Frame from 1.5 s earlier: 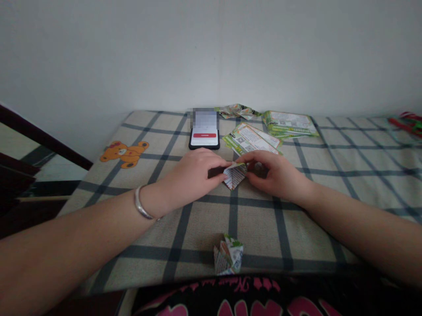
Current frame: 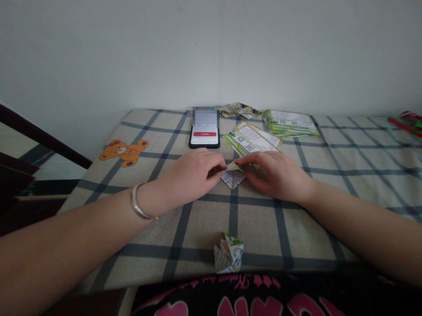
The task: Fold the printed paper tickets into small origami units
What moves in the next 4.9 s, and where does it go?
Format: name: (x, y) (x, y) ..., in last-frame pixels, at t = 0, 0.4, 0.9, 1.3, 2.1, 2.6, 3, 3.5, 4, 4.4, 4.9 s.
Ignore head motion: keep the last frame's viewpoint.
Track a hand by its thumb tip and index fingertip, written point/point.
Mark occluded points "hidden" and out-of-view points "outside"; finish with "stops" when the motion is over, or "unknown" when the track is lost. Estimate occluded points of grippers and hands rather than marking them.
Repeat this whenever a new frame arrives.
left hand: (222, 173)/(223, 173) (223, 173)/(223, 174) (222, 174)/(222, 175) (219, 175)/(220, 176) (214, 177)/(223, 179) (221, 180)/(227, 174) (223, 182)/(231, 172) (226, 179)/(231, 168) (230, 175)/(223, 168) (229, 172)/(227, 170) (223, 167)/(221, 172)
right hand: (249, 175)/(238, 165) (244, 180)/(234, 173) (247, 184)/(231, 181) (249, 184)/(231, 184) (248, 185)/(234, 185) (247, 181)/(242, 181) (244, 187)/(233, 178) (243, 185)/(237, 177) (247, 172)/(240, 166) (249, 174)/(246, 170) (242, 184)/(242, 180)

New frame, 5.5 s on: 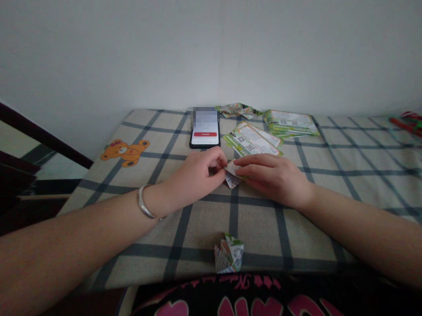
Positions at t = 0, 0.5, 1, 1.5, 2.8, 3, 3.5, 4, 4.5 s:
partly folded printed paper ticket: (232, 175) (234, 176) (235, 176) (235, 177) (235, 175) (235, 176) (236, 177) (236, 179) (243, 176)
left hand: (225, 172)/(226, 170) (227, 175)/(228, 177) (226, 176)/(227, 178) (225, 178)/(227, 179) (226, 183)/(237, 170) (227, 183)/(238, 169) (228, 182)/(235, 169) (231, 177)/(235, 170) (231, 176)/(231, 166)
right hand: (244, 179)/(236, 176) (249, 184)/(236, 181) (252, 187)/(241, 188) (254, 185)/(243, 186) (248, 192)/(237, 188) (248, 191)/(241, 189) (249, 189)/(240, 176) (251, 181)/(240, 175) (255, 172)/(246, 169)

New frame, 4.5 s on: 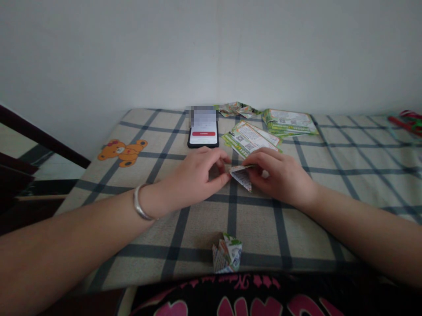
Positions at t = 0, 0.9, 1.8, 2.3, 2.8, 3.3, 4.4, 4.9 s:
partly folded printed paper ticket: (241, 176) (236, 175) (231, 182) (231, 172) stops
left hand: (229, 176)/(229, 165) (227, 168)/(228, 169) (234, 170)/(235, 174) (234, 174)/(236, 174) (231, 175)/(235, 179) (230, 174)/(233, 178) (228, 172)/(233, 172) (230, 174)/(232, 176)
right hand: (253, 172)/(244, 168) (237, 192)/(237, 180) (235, 180)/(240, 177) (240, 176)/(250, 176) (240, 177)/(246, 179) (241, 178)/(245, 178) (241, 177)/(243, 176) (240, 174)/(240, 175)

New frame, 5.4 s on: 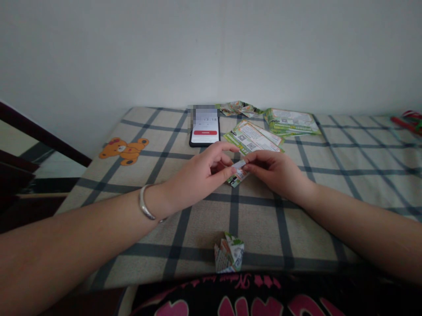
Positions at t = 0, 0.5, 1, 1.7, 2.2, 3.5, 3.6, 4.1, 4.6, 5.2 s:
left hand: (234, 172)/(239, 153) (230, 172)/(235, 162) (226, 183)/(233, 178) (227, 183)/(224, 178) (229, 178)/(222, 179) (230, 173)/(222, 177) (231, 174)/(222, 177) (232, 177)/(220, 179) (232, 172)/(222, 176) (231, 172)/(223, 174)
right hand: (244, 168)/(241, 169) (244, 173)/(237, 172) (245, 178)/(239, 175) (249, 183)/(245, 184) (245, 187)/(245, 179) (249, 178)/(243, 176) (246, 180)/(241, 178) (248, 177)/(243, 180) (245, 174)/(245, 172) (245, 172)/(244, 170)

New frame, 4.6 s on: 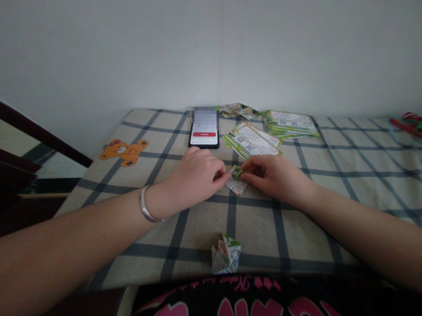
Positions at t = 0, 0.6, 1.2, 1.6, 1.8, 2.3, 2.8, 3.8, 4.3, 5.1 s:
left hand: (229, 174)/(219, 178) (228, 174)/(220, 177) (228, 176)/(228, 172) (223, 176)/(227, 174) (223, 175)/(227, 175) (221, 180)/(230, 182) (214, 179)/(222, 182) (221, 179)/(226, 179) (225, 181)/(232, 172) (228, 181)/(235, 175)
right hand: (242, 176)/(241, 175) (242, 175)/(241, 172) (241, 179)/(237, 178) (246, 180)/(236, 179) (246, 179)/(236, 180) (247, 180)/(240, 182) (254, 181)/(246, 184) (259, 178)/(251, 184) (248, 182)/(247, 178) (246, 183)/(243, 181)

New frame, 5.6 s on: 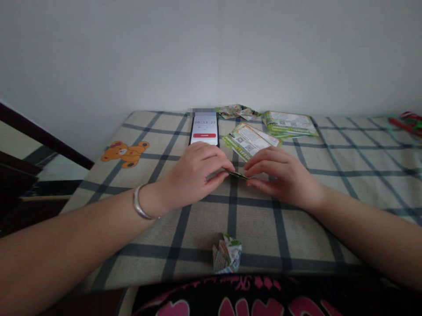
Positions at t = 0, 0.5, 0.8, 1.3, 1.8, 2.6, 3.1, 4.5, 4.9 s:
left hand: (227, 171)/(232, 171) (225, 174)/(233, 178) (223, 172)/(232, 176) (225, 179)/(232, 180) (228, 185)/(227, 179) (226, 180)/(217, 182) (227, 176)/(217, 180) (229, 177)/(228, 176) (225, 179)/(229, 178)
right hand: (249, 183)/(247, 179) (246, 190)/(244, 181) (248, 189)/(244, 180) (245, 192)/(242, 175) (242, 197)/(244, 179) (247, 180)/(251, 184) (249, 177)/(244, 174) (245, 179)/(240, 178) (245, 181)/(238, 176)

